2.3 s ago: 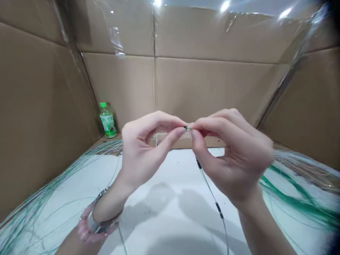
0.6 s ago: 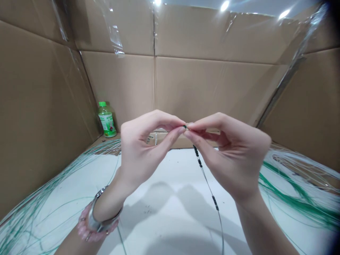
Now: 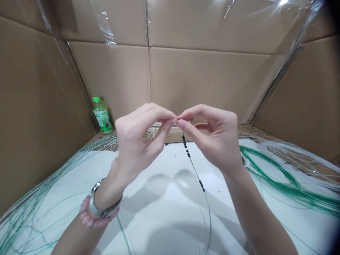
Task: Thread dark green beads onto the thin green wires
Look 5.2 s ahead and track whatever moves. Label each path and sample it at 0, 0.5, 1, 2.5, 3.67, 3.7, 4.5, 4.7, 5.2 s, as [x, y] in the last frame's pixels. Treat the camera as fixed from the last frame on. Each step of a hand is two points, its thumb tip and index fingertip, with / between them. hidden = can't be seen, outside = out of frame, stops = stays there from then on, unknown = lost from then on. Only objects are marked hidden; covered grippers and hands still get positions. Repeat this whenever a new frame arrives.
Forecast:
thin green wire strung with beads: [201, 184] [202, 193] [204, 197] [199, 191] [189, 200] [189, 201] [171, 201] [175, 202] [181, 203]
left hand: [176, 122]/[180, 127] [178, 120]/[178, 123] [176, 122]/[175, 126] [168, 110]/[174, 109] [165, 200]/[159, 211] [165, 200]/[158, 211] [161, 202]/[153, 212] stops
right hand: [180, 122]/[179, 124] [177, 126]/[181, 128] [174, 126]/[178, 127] [183, 117]/[183, 124] [247, 203]/[247, 205] [249, 203]/[248, 204] [180, 203]/[178, 206] [191, 204]/[190, 208] [204, 206]/[201, 208]

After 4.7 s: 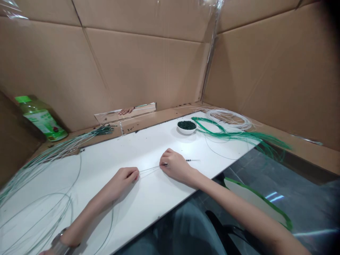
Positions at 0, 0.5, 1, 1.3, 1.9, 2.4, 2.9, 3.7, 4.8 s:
thin green wire strung with beads: [150, 169] [154, 167] [163, 165] [164, 157] [178, 150] [179, 152] [184, 155] [149, 175] [148, 176]
left hand: [137, 174]/[132, 181] [138, 173]/[132, 181] [139, 172]/[135, 183] [155, 164]/[152, 162] [173, 151]/[175, 156] [174, 154]/[167, 160] [180, 160]/[172, 164] [185, 149]/[182, 160] [184, 152]/[183, 162]
right hand: [163, 165]/[162, 168] [171, 162]/[169, 164] [194, 157]/[192, 160] [193, 155]/[192, 157] [198, 148]/[200, 152] [198, 149]/[199, 152] [199, 142]/[198, 144] [184, 152]/[183, 152] [184, 152]/[185, 153]

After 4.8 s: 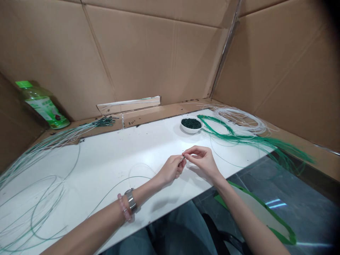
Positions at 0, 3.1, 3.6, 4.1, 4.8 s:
right hand: [184, 155]/[185, 155] [117, 103]/[118, 100] [238, 101]/[237, 99] [237, 116]/[236, 114] [241, 104]/[238, 103]

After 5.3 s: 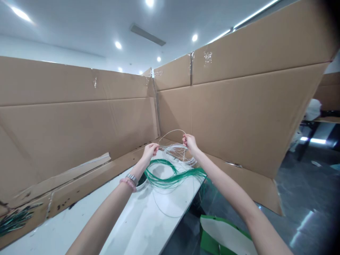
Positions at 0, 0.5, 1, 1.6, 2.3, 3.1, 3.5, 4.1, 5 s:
thin white tube: [175, 130] [188, 130] [191, 125] [184, 121] [181, 138] [119, 155] [96, 160] [96, 128] [35, 154]
thin green wire: [166, 151] [161, 140] [161, 120] [147, 89] [108, 101] [31, 123] [23, 169] outside hidden
left hand: [160, 146]/[160, 145] [148, 119]/[148, 119] [140, 87]/[141, 89] [130, 56]/[129, 59] [72, 36]/[75, 40] [74, 95]/[73, 97] [73, 124]/[75, 128] [56, 199]/[64, 195] outside
right hand: [180, 135]/[179, 135] [194, 130]/[191, 131] [197, 124]/[194, 125] [187, 109]/[186, 114] [170, 132]/[169, 131] [108, 117]/[93, 123] [88, 111]/[79, 115] [83, 121]/[73, 129] [102, 71]/[90, 76]

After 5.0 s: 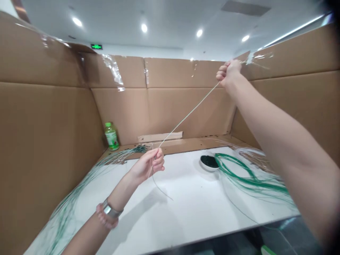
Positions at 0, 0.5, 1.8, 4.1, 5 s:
thin white tube: [189, 115] [148, 148] [83, 195] hidden hidden
thin green wire: [143, 189] [118, 212] [132, 210] [103, 236] hidden
left hand: [162, 149]/[156, 157] [107, 185]/[97, 189] [100, 191]/[90, 198] [161, 207]/[164, 218] [156, 198]/[154, 203]
right hand: [229, 58]/[222, 63] [162, 113]/[158, 114] [153, 214]/[153, 231] [176, 202]/[171, 199] [203, 161]/[197, 158]

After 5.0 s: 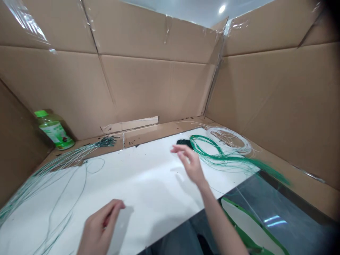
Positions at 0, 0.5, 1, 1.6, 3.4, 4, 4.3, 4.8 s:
pinch of dark green beads: hidden hidden [183, 141] [158, 148] stops
right hand: [178, 151]/[171, 147] [178, 146]/[179, 143] [178, 140]/[178, 138] [153, 149]/[154, 147] [156, 148]/[156, 146] [155, 149]/[156, 147] [156, 147]/[156, 145] [180, 143]/[180, 141]

